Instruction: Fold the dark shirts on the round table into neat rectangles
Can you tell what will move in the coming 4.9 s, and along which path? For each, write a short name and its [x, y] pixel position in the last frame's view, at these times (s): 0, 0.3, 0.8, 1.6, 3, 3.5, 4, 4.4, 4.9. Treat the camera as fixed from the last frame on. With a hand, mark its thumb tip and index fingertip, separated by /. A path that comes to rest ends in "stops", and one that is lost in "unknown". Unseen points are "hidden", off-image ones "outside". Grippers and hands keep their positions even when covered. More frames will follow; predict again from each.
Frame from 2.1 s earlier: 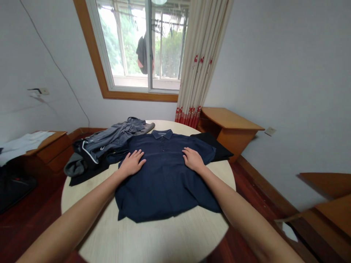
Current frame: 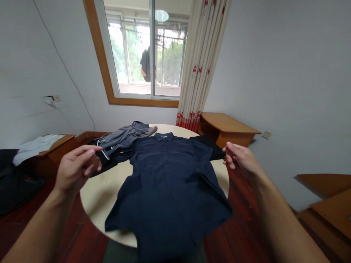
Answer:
navy short-sleeved collared shirt: [167, 186] [165, 186] [165, 186] [165, 185] hidden [164, 177] stops
left hand: [102, 151]/[106, 152] [152, 168]/[151, 167] [159, 158]/[155, 153] [154, 158]/[149, 153] unknown
right hand: [223, 144]/[221, 152] [181, 161]/[184, 164] [171, 154]/[173, 152] [179, 156]/[182, 153] [175, 149]/[177, 146] stops

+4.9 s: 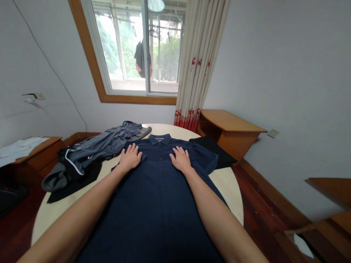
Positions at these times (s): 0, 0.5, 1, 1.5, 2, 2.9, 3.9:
left hand: [140, 152]/[137, 147] [136, 153]/[133, 149] [133, 152]/[133, 157] [142, 157]/[139, 152] [142, 156]/[140, 156] [141, 156]/[139, 155] [127, 153]/[130, 151]
right hand: [171, 154]/[173, 149] [197, 149]/[200, 146] [207, 152]/[212, 153] [203, 159]/[207, 155] [188, 162]/[191, 147] [181, 145]/[181, 142] [173, 160]/[177, 153]

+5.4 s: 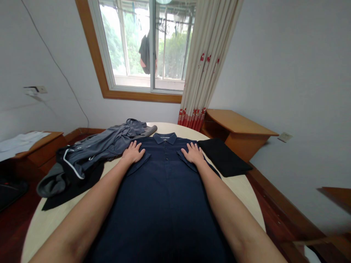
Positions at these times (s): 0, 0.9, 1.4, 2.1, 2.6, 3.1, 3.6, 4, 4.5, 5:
navy short-sleeved collared shirt: [162, 193] [164, 198] [163, 212] [167, 223] [184, 230] [184, 213] [183, 201] [183, 196] [180, 185] [180, 185]
left hand: [144, 149]/[140, 143] [153, 164]/[151, 154] [125, 174]/[116, 163] [129, 223]/[127, 212] [156, 251]/[161, 222] [135, 162]/[133, 158] [139, 139]/[141, 136] [157, 145]/[155, 139] [158, 141]/[155, 136] [158, 148]/[155, 142]
right hand: [182, 148]/[188, 144] [169, 161]/[169, 153] [171, 178]/[173, 168] [158, 188]/[162, 175] [144, 204]/[151, 201] [165, 216]/[162, 195] [166, 234]/[161, 200] [174, 223]/[169, 194] [168, 197]/[167, 179] [168, 194]/[166, 177]

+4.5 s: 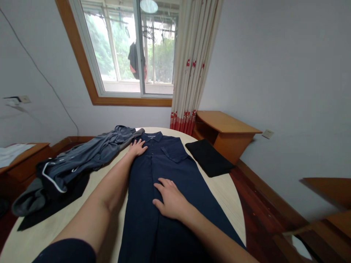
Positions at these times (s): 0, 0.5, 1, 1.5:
navy short-sleeved collared shirt: [169, 188] [168, 189] [168, 200] [170, 204]
left hand: [147, 146]/[144, 141] [147, 154]/[144, 148] [144, 220]/[144, 197] outside
right hand: [153, 202]/[154, 184] [154, 199]/[153, 182] [152, 211]/[150, 194] [151, 259]/[145, 252]

